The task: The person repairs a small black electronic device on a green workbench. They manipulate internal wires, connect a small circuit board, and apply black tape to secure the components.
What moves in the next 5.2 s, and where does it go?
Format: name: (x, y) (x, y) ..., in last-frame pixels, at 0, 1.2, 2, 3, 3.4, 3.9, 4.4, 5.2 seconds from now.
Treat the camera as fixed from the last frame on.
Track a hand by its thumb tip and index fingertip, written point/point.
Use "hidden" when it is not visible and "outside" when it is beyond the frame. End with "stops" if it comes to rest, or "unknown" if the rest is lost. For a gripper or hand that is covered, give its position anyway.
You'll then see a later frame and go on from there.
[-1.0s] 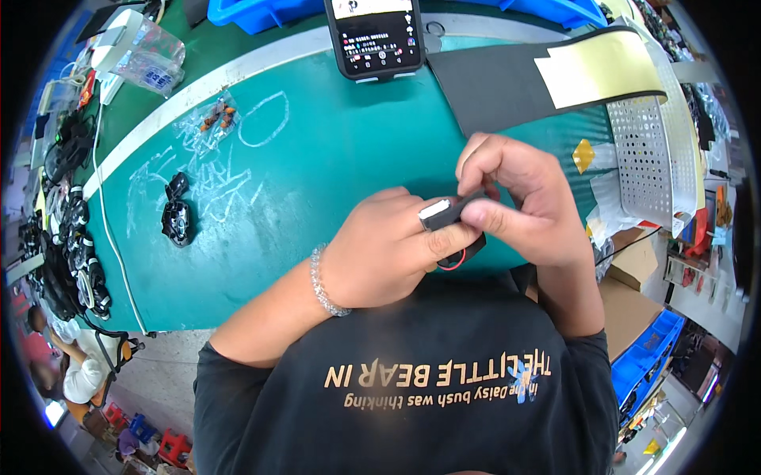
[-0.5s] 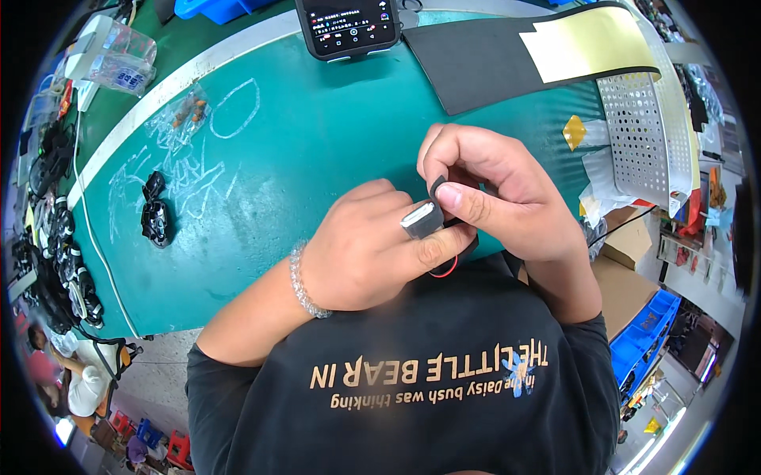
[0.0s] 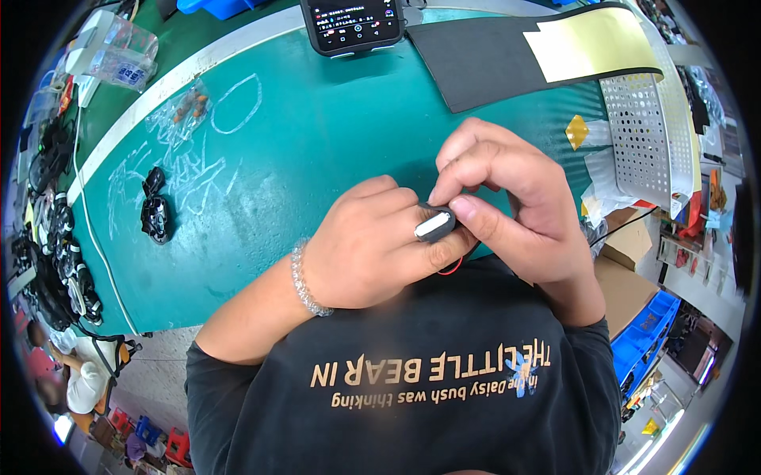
black plastic device housing with circuit board: (457, 247) (413, 198) (418, 191) (399, 178) (393, 190) (396, 191) (385, 169) (386, 178)
small silver battery with black foam tape: (435, 224) (481, 153) (458, 116) hidden hidden (402, 133) (414, 125) (402, 132)
left hand: (439, 246)/(463, 239) (408, 192)/(412, 155) (416, 178)/(407, 153) (393, 165)/(391, 139) (399, 164)/(396, 144) (396, 157)/(394, 135) (387, 143)/(384, 132) (393, 147)/(395, 142)
right hand: (459, 213)/(448, 202) (467, 169)/(492, 139) (451, 127)/(456, 111) (395, 157)/(404, 134) (367, 144)/(370, 131) (369, 144)/(393, 109) (405, 133)/(415, 117) (413, 139)/(411, 124)

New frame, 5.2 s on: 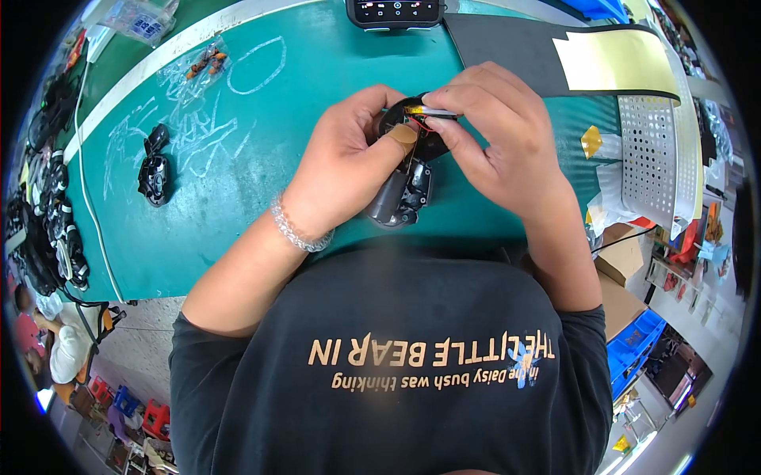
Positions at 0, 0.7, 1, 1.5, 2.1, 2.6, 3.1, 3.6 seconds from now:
black plastic device housing with circuit board: (407, 157) (392, 145) (380, 136) (398, 149) (417, 157) (436, 158) (549, 183) (677, 168)
small silver battery with black foam tape: (430, 113) (408, 98) (398, 95) (412, 109) (420, 128) (426, 166) (603, 169) hidden
left hand: (419, 126)/(419, 122) (392, 117)/(414, 112) (374, 113)/(401, 110) (399, 128)/(409, 127) (405, 146)/(412, 120) (412, 173)/(425, 138) (441, 225)/(449, 126) (446, 195)/(451, 115)
right hand: (440, 122)/(442, 105) (429, 97)/(440, 90) (420, 104)/(429, 97) (427, 110)/(433, 111) (429, 125)/(429, 137) (428, 171)/(443, 145) (588, 163)/(607, 141) (687, 154)/(685, 159)

